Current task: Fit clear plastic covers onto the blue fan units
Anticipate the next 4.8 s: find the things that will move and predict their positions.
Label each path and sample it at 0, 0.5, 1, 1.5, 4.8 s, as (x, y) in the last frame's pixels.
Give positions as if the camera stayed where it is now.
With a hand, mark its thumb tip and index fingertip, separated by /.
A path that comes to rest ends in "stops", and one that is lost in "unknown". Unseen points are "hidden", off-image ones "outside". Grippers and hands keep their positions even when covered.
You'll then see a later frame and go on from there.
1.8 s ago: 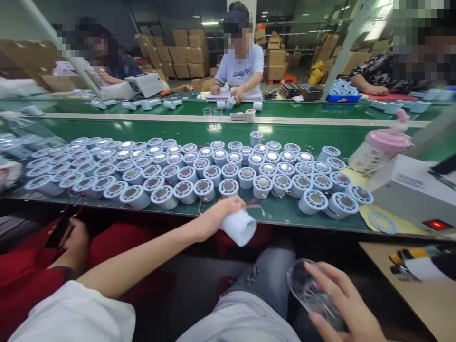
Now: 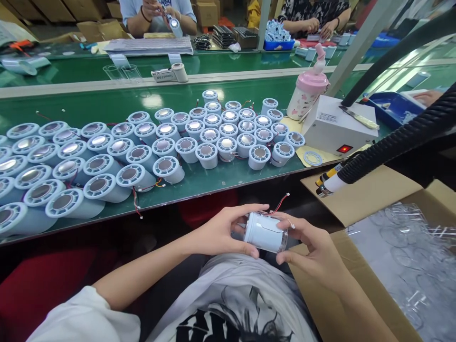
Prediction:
light blue fan unit: (264, 233) (265, 235) (267, 239) (267, 238) (241, 90)
light blue fan unit: (169, 169) (169, 169) (169, 169) (169, 169) (203, 201)
left hand: (261, 263)/(270, 207) (261, 268)/(274, 214) (259, 270)/(277, 219) (257, 267)/(276, 219) (196, 179)/(204, 193)
right hand: (275, 256)/(278, 228) (277, 260)/(280, 234) (282, 253)/(280, 228) (285, 228)/(278, 226) unknown

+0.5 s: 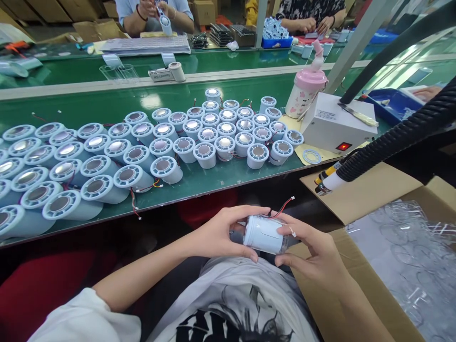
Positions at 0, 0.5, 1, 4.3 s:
light blue fan unit: (264, 235) (265, 239) (266, 238) (237, 89)
light blue fan unit: (166, 169) (166, 169) (166, 169) (201, 201)
left hand: (260, 268)/(272, 213) (257, 271)/(275, 218) (256, 268)/(274, 219) (193, 180)/(202, 193)
right hand: (276, 259)/(279, 233) (280, 252)/(279, 227) (283, 227)/(277, 225) unknown

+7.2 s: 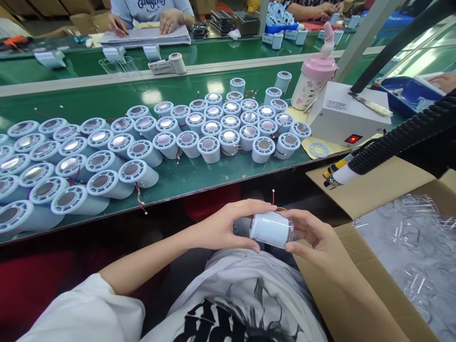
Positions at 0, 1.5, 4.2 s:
light blue fan unit: (270, 229) (270, 230) (228, 85)
light blue fan unit: (209, 148) (209, 148) (238, 209)
left hand: (259, 256)/(280, 210) (267, 250)/(274, 210) (243, 188)/(246, 203)
right hand: (283, 243)/(281, 217) (288, 241)/(285, 221) (267, 214)/(252, 194)

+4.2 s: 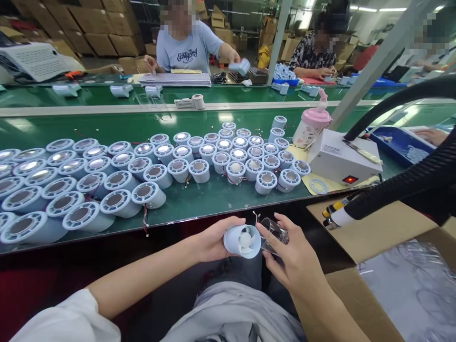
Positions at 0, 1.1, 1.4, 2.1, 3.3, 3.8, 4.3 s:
light blue fan unit: (242, 240) (249, 252) (253, 250) (263, 263) (315, 226) (310, 234) (316, 250)
clear plastic cover: (274, 235) (265, 255) (267, 254) (270, 265) (324, 241) (326, 251) (317, 253)
left hand: (248, 219)/(250, 234) (257, 265)/(261, 240) (259, 265)/(264, 236) (257, 292)/(273, 242) (320, 231)/(319, 212) (311, 235)/(319, 241) (304, 265)/(322, 234)
right hand: (270, 249)/(257, 227) (282, 250)/(277, 251) (270, 272)/(265, 248) (278, 277)/(275, 253) (329, 240)/(325, 232) (343, 245)/(325, 242) (325, 261)/(320, 242)

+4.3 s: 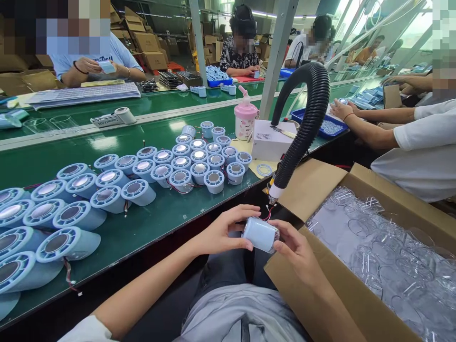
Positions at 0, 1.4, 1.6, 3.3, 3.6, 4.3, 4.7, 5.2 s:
light blue fan unit: (260, 235) (254, 262) (254, 265) hidden (207, 119) (191, 127) stops
clear plastic cover: (265, 237) (263, 263) (263, 266) hidden hidden hidden hidden hidden
light blue fan unit: hidden hidden hidden hidden hidden (201, 215) (227, 244) (238, 242)
clear plastic cover: hidden hidden hidden hidden hidden (259, 232) (254, 246) (243, 242)
left hand: (255, 253)/(264, 218) (254, 288)/(262, 240) (255, 287)/(262, 241) unknown
right hand: (273, 241)/(268, 225) (285, 254)/(264, 254) (274, 288)/(272, 243) unknown

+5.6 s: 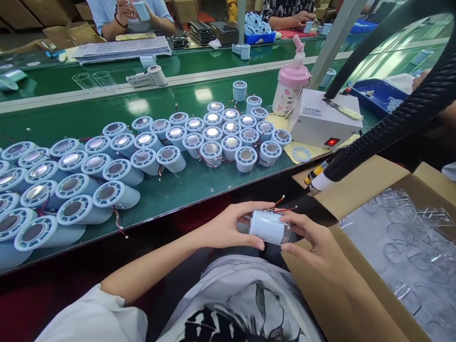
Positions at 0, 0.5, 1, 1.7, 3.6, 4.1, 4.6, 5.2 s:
light blue fan unit: (267, 226) (271, 233) (271, 234) (269, 228) hidden (217, 76) stops
light blue fan unit: hidden hidden hidden hidden hidden (205, 108) (221, 155) (252, 216)
left hand: (267, 252)/(276, 206) (266, 263)/(281, 214) (263, 263)/(281, 216) (268, 253)/(276, 210) unknown
right hand: (281, 243)/(278, 221) (289, 238)/(282, 221) (291, 220)/(280, 228) (283, 224)/(275, 237) unknown

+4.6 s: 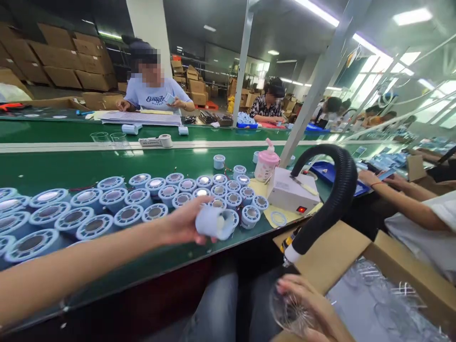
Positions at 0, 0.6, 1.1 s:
light blue fan unit: (213, 221) (237, 295) (245, 303)
left hand: (217, 197)/(223, 219) (245, 330)/(250, 278) (246, 338)/(255, 281)

